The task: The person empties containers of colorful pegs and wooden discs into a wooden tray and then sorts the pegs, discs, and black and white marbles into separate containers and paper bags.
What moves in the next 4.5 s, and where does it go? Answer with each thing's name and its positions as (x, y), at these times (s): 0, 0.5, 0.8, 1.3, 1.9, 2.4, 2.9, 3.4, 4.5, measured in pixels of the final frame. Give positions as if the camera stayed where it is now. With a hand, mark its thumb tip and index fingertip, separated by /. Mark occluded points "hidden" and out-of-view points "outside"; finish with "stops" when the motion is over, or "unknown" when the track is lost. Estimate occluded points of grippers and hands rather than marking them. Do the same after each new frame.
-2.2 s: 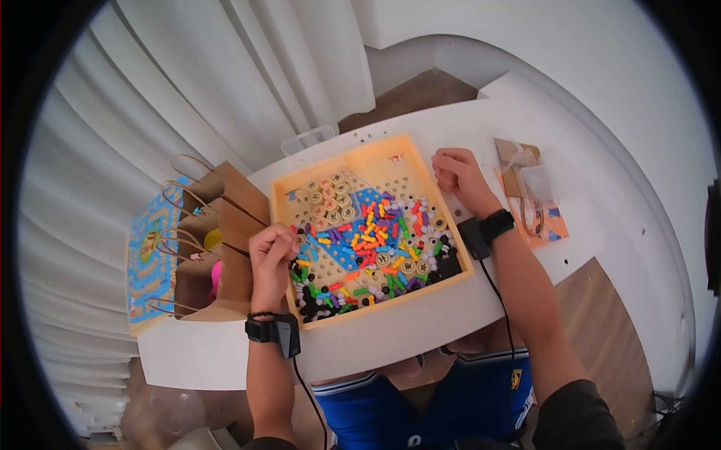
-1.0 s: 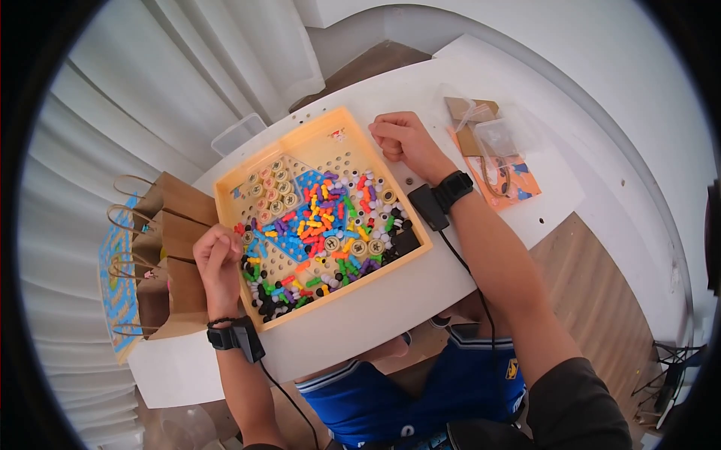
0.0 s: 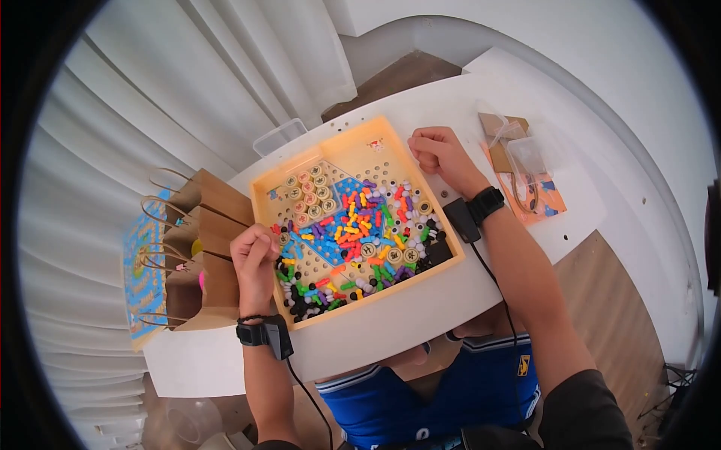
round wooden chess disc with black character: (368, 250) (368, 250) (368, 250) (368, 250) (368, 250) (368, 250) hidden hidden (290, 204)
left hand: (265, 235)/(270, 249) (263, 234)/(270, 247) (264, 234)/(269, 248) (265, 233)/(268, 249) (265, 234)/(269, 250) (295, 234)/(298, 239) (371, 257)/(376, 245) (391, 257)/(392, 241) (300, 208)/(296, 194)

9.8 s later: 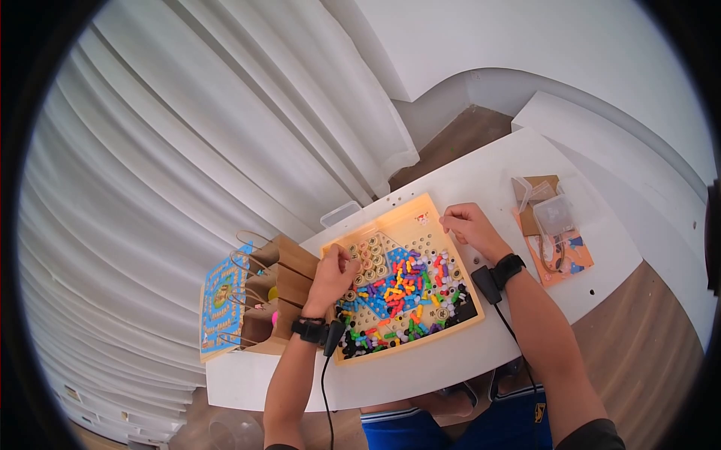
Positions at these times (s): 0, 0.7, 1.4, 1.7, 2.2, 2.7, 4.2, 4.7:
round wooden chess disc with black character: (438, 314) (438, 314) (438, 314) (438, 314) hidden hidden hidden (341, 284)
round wooden chess disc with black character: (455, 273) (455, 273) (447, 271) hidden hidden hidden hidden (351, 277)
left hand: (360, 262)/(345, 262) (318, 283)/(322, 298) (321, 286)/(323, 299) (323, 286)/(325, 298) (322, 285)/(326, 298) (322, 286)/(326, 297) (304, 285)/(312, 284) (305, 287)/(311, 285)
right hand: (442, 220)/(448, 233) (441, 222)/(448, 233) (447, 281)/(440, 276) (431, 279)/(427, 277) (428, 323)/(424, 313) (407, 316)/(405, 308) (341, 295)/(340, 287) (338, 294)/(337, 284)

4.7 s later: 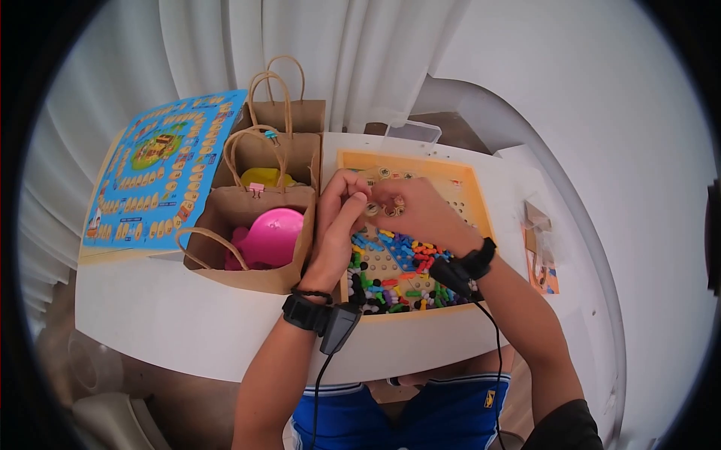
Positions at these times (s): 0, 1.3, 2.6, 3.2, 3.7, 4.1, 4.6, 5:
round wooden chess disc with black character: (373, 209) (388, 212) (388, 198) hidden hidden hidden hidden hidden
round wooden chess disc with black character: (393, 208) (422, 222) (433, 196) (425, 193) (416, 210) hidden hidden hidden
left hand: (361, 193)/(365, 194) (395, 215)/(395, 207) (391, 215)/(392, 193) (381, 209)/(384, 197) (378, 211)/(383, 199) stops
right hand: (378, 222)/(376, 208) (408, 224)/(395, 221) (413, 202)/(406, 193) (409, 200)/(412, 193) (408, 216)/(409, 208) (421, 197)/(419, 189) (419, 204)/(421, 197) (418, 204)/(420, 199)

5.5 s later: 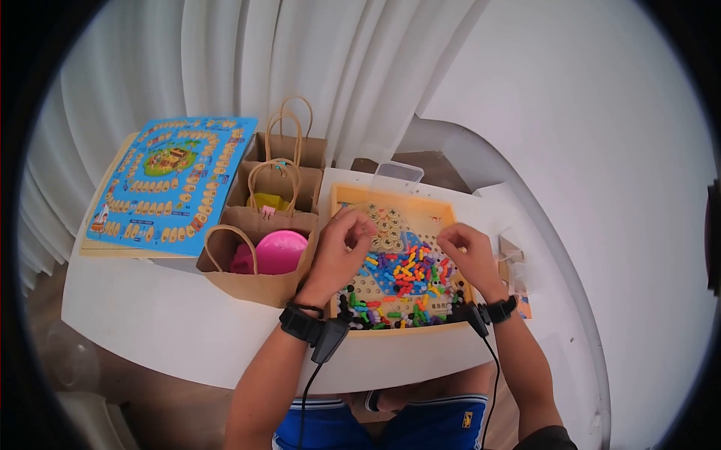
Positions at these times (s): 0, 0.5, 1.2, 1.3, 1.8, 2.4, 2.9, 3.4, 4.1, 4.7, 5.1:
round wooden chess disc with red character: hidden hidden hidden (470, 286) (459, 271) (403, 243) stops
right hand: (442, 243)/(443, 241) (534, 353)/(529, 354) (496, 304)/(496, 298) (471, 293)/(473, 284) (466, 271)/(461, 266) (410, 241)/(409, 237) (393, 233)/(395, 222) (397, 222)/(390, 221) (495, 218)/(492, 231) (484, 228)/(487, 246) (483, 230)/(489, 248)

